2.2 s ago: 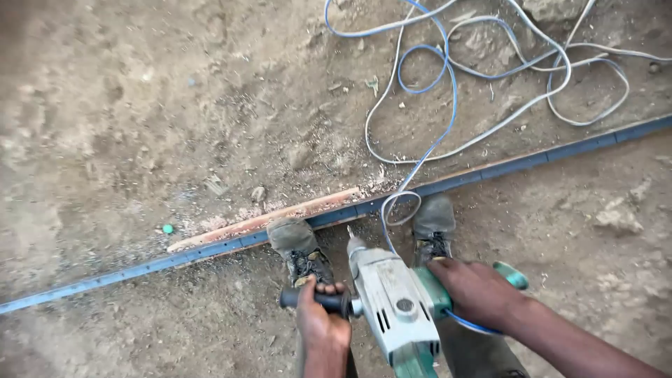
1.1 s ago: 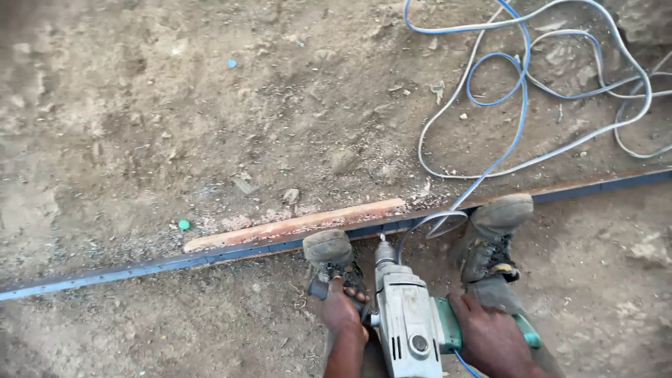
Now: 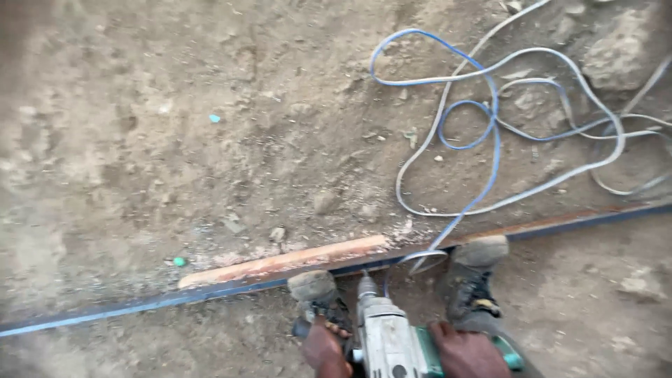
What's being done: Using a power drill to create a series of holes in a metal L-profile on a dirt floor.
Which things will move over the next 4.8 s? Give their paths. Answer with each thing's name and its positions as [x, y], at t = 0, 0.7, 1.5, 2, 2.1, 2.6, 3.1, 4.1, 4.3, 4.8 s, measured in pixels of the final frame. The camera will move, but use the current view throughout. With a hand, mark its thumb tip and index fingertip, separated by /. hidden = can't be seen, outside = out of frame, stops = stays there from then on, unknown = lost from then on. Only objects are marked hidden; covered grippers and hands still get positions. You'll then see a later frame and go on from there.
grey and green corded power drill: [390, 342] [397, 344] [390, 330] [407, 341] [411, 337] [413, 332] [419, 328] [431, 340] stops
left hand: [324, 315]/[332, 325] [324, 317]/[331, 326] [327, 314]/[333, 321] [345, 314]/[349, 317] [348, 312]/[352, 320] [355, 308]/[358, 316] [361, 312]/[371, 323] [368, 319]/[371, 321] [366, 318]/[367, 316] [364, 310]/[366, 313]
right hand: [445, 350]/[435, 332] [440, 355]/[435, 330] [430, 357]/[428, 316] [439, 370]/[444, 327] [445, 367]/[447, 330] [453, 349]/[450, 334] [458, 359]/[454, 328] [487, 352]/[475, 324] [496, 341]/[484, 326] [489, 335]/[479, 316]

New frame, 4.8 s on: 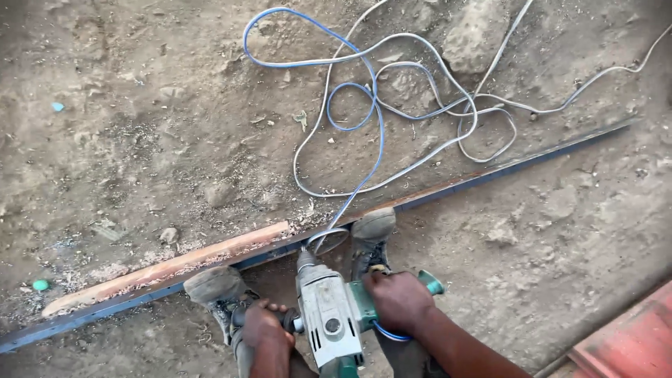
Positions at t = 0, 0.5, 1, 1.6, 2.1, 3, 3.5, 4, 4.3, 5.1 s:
grey and green corded power drill: [327, 312] [329, 313] [334, 311] [328, 299] [341, 312] outside [271, 354] [267, 333] [268, 327] [260, 352]
left hand: [266, 298]/[267, 300] [271, 300]/[266, 303] [269, 301]/[266, 301] [286, 303]/[281, 306] [284, 305]/[283, 307] outside [195, 339]/[198, 351] [191, 319]/[200, 326] [187, 313]/[198, 319] [185, 331]/[184, 332]
right hand: [378, 298]/[370, 283] [384, 301]/[374, 285] [377, 299]/[373, 286] [371, 275]/[368, 272] [385, 284]/[374, 271] outside/[309, 369] [321, 347]/[307, 324] [321, 328]/[312, 317] [320, 327]/[314, 318] [311, 342]/[306, 326]

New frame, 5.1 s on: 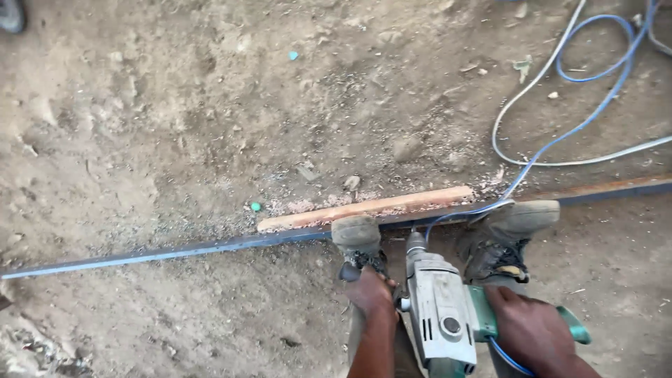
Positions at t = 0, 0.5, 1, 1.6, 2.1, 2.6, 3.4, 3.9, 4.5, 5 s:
grey and green corded power drill: [440, 310] [436, 308] [438, 306] [427, 290] [445, 327] [401, 317] [389, 310] [377, 297] [398, 304] [399, 304]
left hand: [371, 270]/[369, 271] [375, 292]/[365, 290] [373, 292]/[367, 294] [381, 276]/[378, 279] [373, 286]/[368, 285] [336, 284]/[343, 291] [323, 278]/[320, 279] [322, 271]/[321, 269] [328, 288]/[323, 282] [358, 281]/[345, 288]
right hand: [497, 317]/[489, 299] [498, 308]/[489, 291] [497, 306]/[491, 293] [499, 294]/[490, 284] [504, 344]/[496, 325] [460, 331]/[450, 307] [447, 319]/[442, 307] [431, 312]/[428, 295] [437, 306]/[440, 295] [441, 308]/[440, 299]

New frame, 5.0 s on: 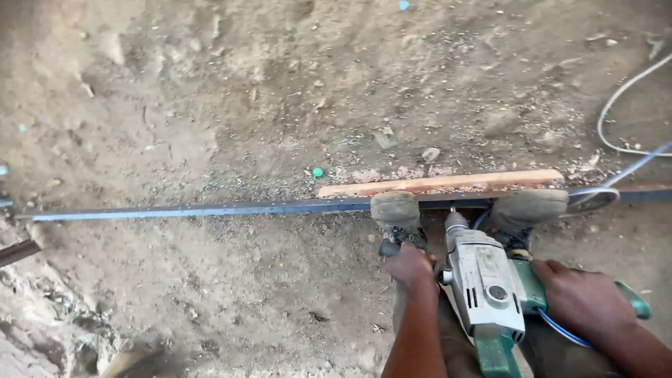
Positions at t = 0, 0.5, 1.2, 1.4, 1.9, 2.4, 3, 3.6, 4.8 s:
grey and green corded power drill: [485, 283] [489, 283] [475, 272] [481, 275] [484, 293] [442, 290] [444, 289] [439, 276] [442, 283]
left hand: [430, 258]/[413, 264] [413, 251]/[413, 257] [421, 254]/[419, 257] [413, 250]/[419, 252] [407, 252]/[403, 252] [375, 253]/[383, 260] [383, 251]/[381, 251] [378, 238]/[374, 236] [374, 247]/[370, 246]
right hand: [549, 289]/[543, 281] [542, 287]/[542, 280] [551, 278]/[547, 269] [547, 282]/[546, 273] [543, 316]/[532, 288] [506, 305]/[488, 280] [507, 305]/[491, 277] [492, 304]/[486, 283] [497, 285]/[497, 275]

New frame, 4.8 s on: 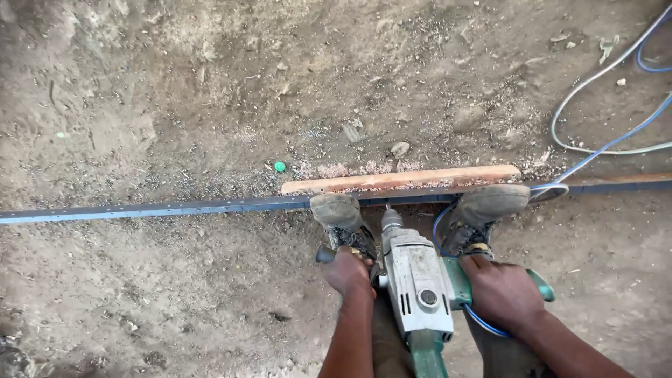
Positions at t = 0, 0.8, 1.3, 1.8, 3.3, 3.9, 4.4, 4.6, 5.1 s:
grey and green corded power drill: [418, 283] [413, 283] [407, 283] [404, 279] [380, 291] [375, 279] [361, 288] [367, 283] [373, 279]
left hand: [347, 250]/[342, 249] [343, 263]/[342, 255] [343, 262]/[347, 263] [345, 263]/[353, 263] [312, 263]/[315, 267] [311, 256]/[313, 256] [298, 251]/[299, 251] [303, 266]/[304, 258] [314, 271]/[309, 274]
right hand: [470, 282]/[469, 272] [473, 280]/[465, 268] [470, 282]/[464, 269] [471, 280]/[463, 265] [436, 301]/[424, 280] [427, 292]/[422, 273] [412, 297]/[410, 277] [422, 288]/[417, 271] [423, 273]/[423, 263]

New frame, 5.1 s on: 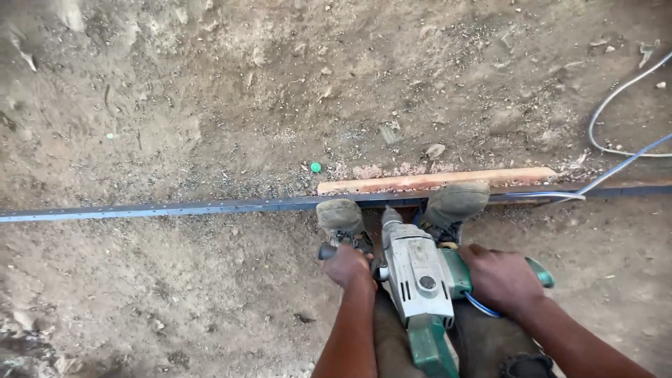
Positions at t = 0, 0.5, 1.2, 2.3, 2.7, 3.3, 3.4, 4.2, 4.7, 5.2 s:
grey and green corded power drill: [417, 274] [411, 275] [417, 271] [421, 284] [421, 303] [367, 282] [356, 279] [361, 281] [365, 288] [365, 275]
left hand: [354, 267]/[349, 269] [355, 272]/[339, 263] [346, 254]/[348, 249] [360, 259]/[362, 263] [350, 278]/[360, 285] [308, 240]/[313, 244] [301, 236]/[304, 241] [309, 234]/[306, 232] [304, 253]/[311, 260] [311, 243]/[304, 239]
right hand: [471, 268]/[469, 259] [472, 272]/[468, 261] [470, 269]/[466, 260] [486, 285]/[475, 266] [490, 308]/[470, 286] [419, 306]/[408, 282] [408, 306]/[398, 283] [415, 308]/[405, 280] [429, 291]/[419, 276] [420, 280]/[417, 264]

